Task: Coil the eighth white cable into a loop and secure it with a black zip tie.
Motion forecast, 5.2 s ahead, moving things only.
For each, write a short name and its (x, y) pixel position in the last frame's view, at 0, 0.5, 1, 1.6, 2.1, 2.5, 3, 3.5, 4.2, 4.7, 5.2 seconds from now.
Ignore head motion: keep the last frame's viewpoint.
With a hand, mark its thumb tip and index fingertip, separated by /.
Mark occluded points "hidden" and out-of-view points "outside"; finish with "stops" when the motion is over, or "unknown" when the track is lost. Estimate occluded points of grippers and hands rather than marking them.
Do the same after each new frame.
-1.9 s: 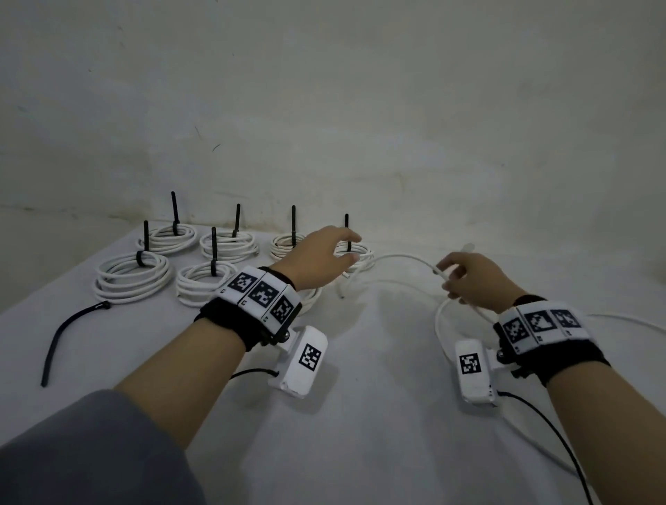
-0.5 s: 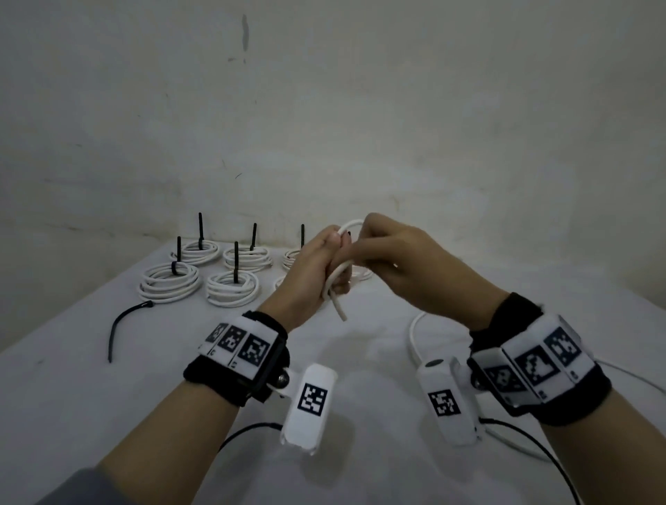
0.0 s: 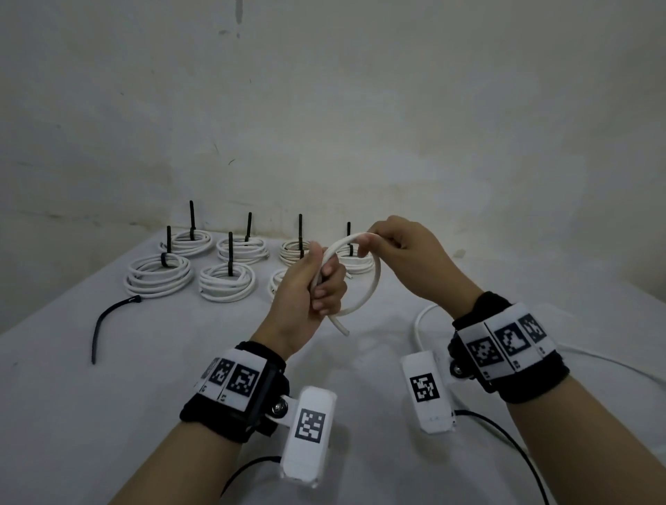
white cable: (364, 260) (344, 256) (343, 270) (371, 294) (352, 270) (329, 268) (335, 285) (369, 316) (352, 295) (313, 271) (323, 278)
left hand: (314, 240)/(327, 275) (216, 225)/(237, 246) (299, 247)/(316, 275) (324, 257)/(341, 290) (274, 240)/(295, 268) (259, 243)/(275, 265) (271, 241)/(293, 263) (339, 257)/(352, 299) (328, 262)/(319, 284) (258, 238)/(265, 259) (273, 236)/(290, 261)
right hand: (357, 232)/(358, 254) (410, 286)/(388, 284) (351, 299)/(330, 307) (390, 251)/(399, 260) (455, 273)/(454, 266) (460, 278)/(443, 274) (399, 328)/(385, 348) (350, 287)/(357, 282) (433, 259)/(421, 264) (459, 291)/(449, 279) (428, 340)/(415, 358)

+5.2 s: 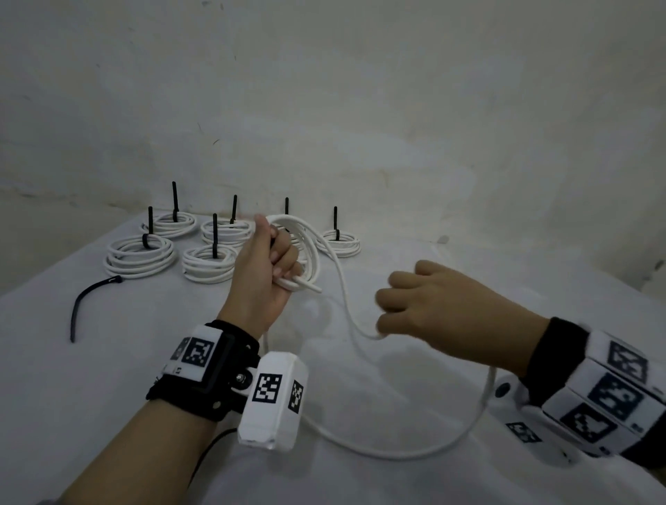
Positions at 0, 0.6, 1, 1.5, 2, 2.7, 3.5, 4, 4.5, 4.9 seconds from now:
white cable: (307, 255) (349, 297) (355, 298) (354, 286) (351, 279) (356, 282) (378, 274) (366, 275) (350, 281) (350, 280)
left hand: (257, 213)/(274, 238) (316, 232)/(343, 268) (325, 234)/(352, 273) (318, 235)/(321, 266) (326, 236)/(342, 255) (341, 239)/(350, 257) (320, 321)/(325, 318) (323, 272)/(311, 270) (304, 267)/(316, 239) (317, 244)/(343, 229)
right hand: (408, 314)/(395, 333) (351, 264)/(332, 270) (350, 253)/(341, 255) (369, 235)/(347, 231) (358, 242)/(345, 236) (380, 228)/(394, 265) (416, 239)/(418, 276) (406, 243)/(407, 281) (395, 245)/(396, 283) (391, 244)/(395, 281)

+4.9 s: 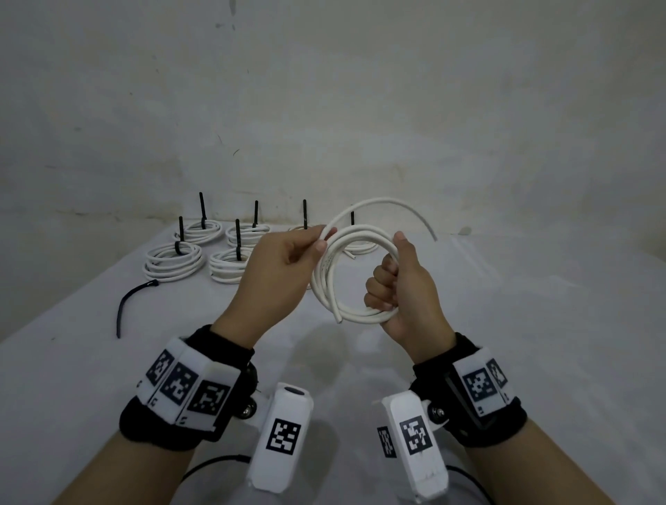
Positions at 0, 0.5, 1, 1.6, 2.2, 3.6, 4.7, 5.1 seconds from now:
white cable: (356, 273) (351, 282) (360, 282) (342, 276) (347, 284) (325, 264) (328, 292) (327, 294)
left hand: (322, 239)/(345, 224) (360, 243)/(353, 249) (350, 246)/(354, 255) (316, 241)/(325, 255) (330, 240)/(333, 260) (298, 229)/(310, 219) (132, 277)/(122, 275) (120, 305)/(136, 306)
right hand: (396, 236)/(401, 272) (386, 232)/(390, 273) (363, 268)/(379, 227) (383, 250)/(360, 260) (369, 277)/(363, 272) (362, 221)/(335, 247) (356, 239)/(349, 276) (353, 242)/(349, 278)

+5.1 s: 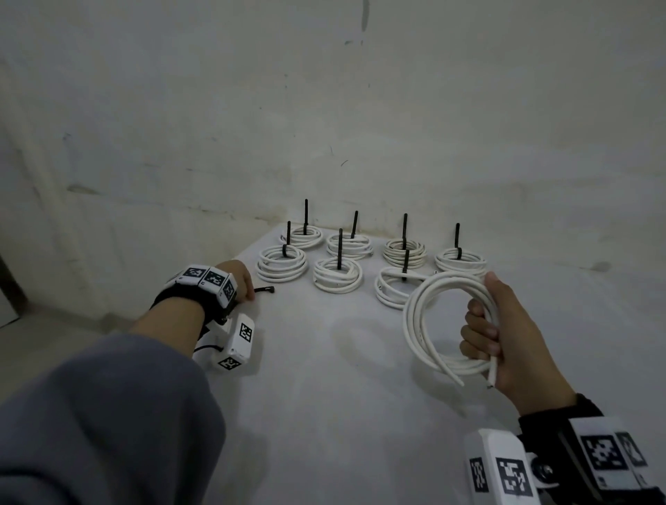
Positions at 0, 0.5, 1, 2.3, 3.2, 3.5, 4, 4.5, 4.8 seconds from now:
white cable: (450, 325) (458, 321) (480, 313) (467, 314) (458, 348) (461, 351) (461, 366) (458, 365) (454, 359)
black zip tie: (256, 291) (326, 247) (442, 261) (482, 259) (483, 286) (481, 295) (495, 315) (488, 320) (483, 321)
left hand: (239, 298)/(250, 301) (322, 265)/(325, 266) (445, 283)/(455, 292) (483, 273)/(463, 227) (492, 308)/(456, 285) (496, 305)/(472, 295) (486, 313)/(452, 313) stops
right hand: (487, 272)/(479, 312) (499, 272)/(487, 308) (529, 270)/(513, 305) (499, 265)/(485, 286) (471, 292)/(472, 295) (478, 286)/(482, 281) (488, 292)/(486, 279) (477, 294)/(483, 284) (477, 300)/(479, 288)

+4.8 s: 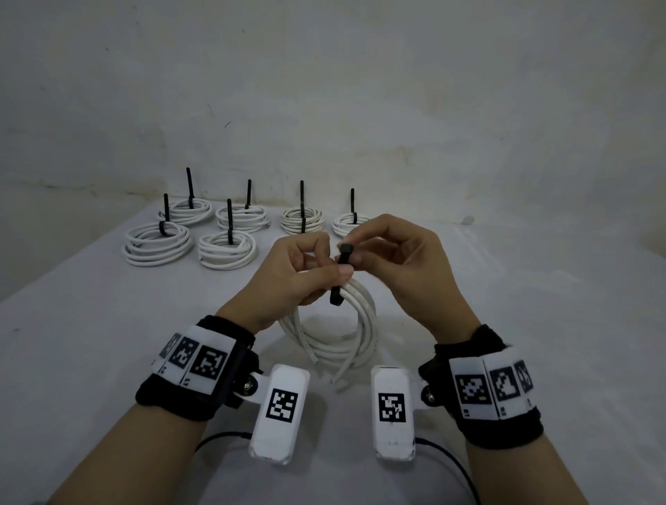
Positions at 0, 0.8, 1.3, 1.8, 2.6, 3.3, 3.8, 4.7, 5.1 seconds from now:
white cable: (329, 320) (329, 318) (324, 328) (323, 332) (329, 340) (337, 317) (340, 307) (349, 310) (324, 253)
black zip tie: (340, 277) (334, 279) (327, 277) (325, 278) (332, 282) (341, 264) (343, 270) (362, 240) (304, 195)
left hand: (354, 273)/(323, 277) (339, 258)/(310, 268) (334, 256)/(308, 271) (334, 263)/(305, 272) (345, 276)/(317, 279) (339, 258)/(317, 268) (354, 253)/(345, 244) (360, 249)/(335, 268) (290, 209)/(311, 206)
right hand: (350, 258)/(347, 245) (358, 249)/(357, 240) (349, 250)/(339, 238) (343, 253)/(336, 241) (344, 257)/(340, 246) (348, 243)/(341, 221) (348, 238)/(349, 234) (355, 215)/(365, 218) (318, 232)/(330, 218)

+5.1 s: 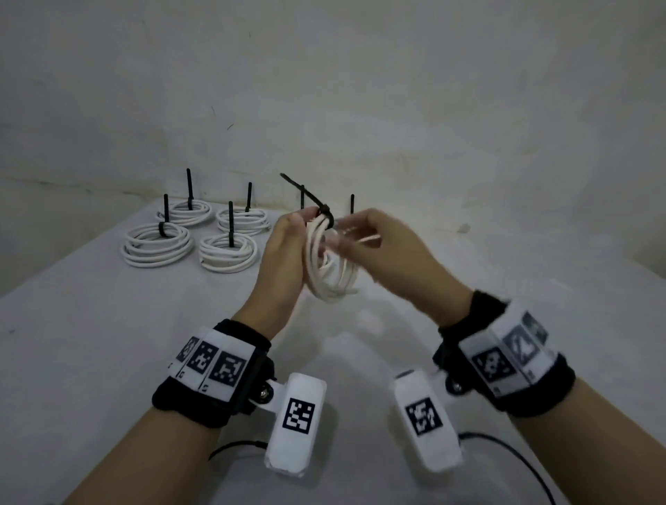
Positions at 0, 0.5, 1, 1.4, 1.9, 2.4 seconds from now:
white cable: (332, 258) (360, 265) (365, 259) (378, 261) (373, 268) (373, 264)
black zip tie: (314, 200) (353, 193) (354, 200) (363, 224) (355, 235) (357, 232)
left hand: (300, 214)/(320, 211) (327, 241)/(328, 223) (339, 248)/(344, 229) (362, 250)/(372, 245) (391, 276)/(356, 247) (389, 275)/(364, 252)
right hand: (328, 237)/(339, 223) (392, 260)/(361, 238) (403, 244)/(384, 247) (424, 291)/(412, 285) (416, 289)/(406, 287) (415, 290)/(405, 289)

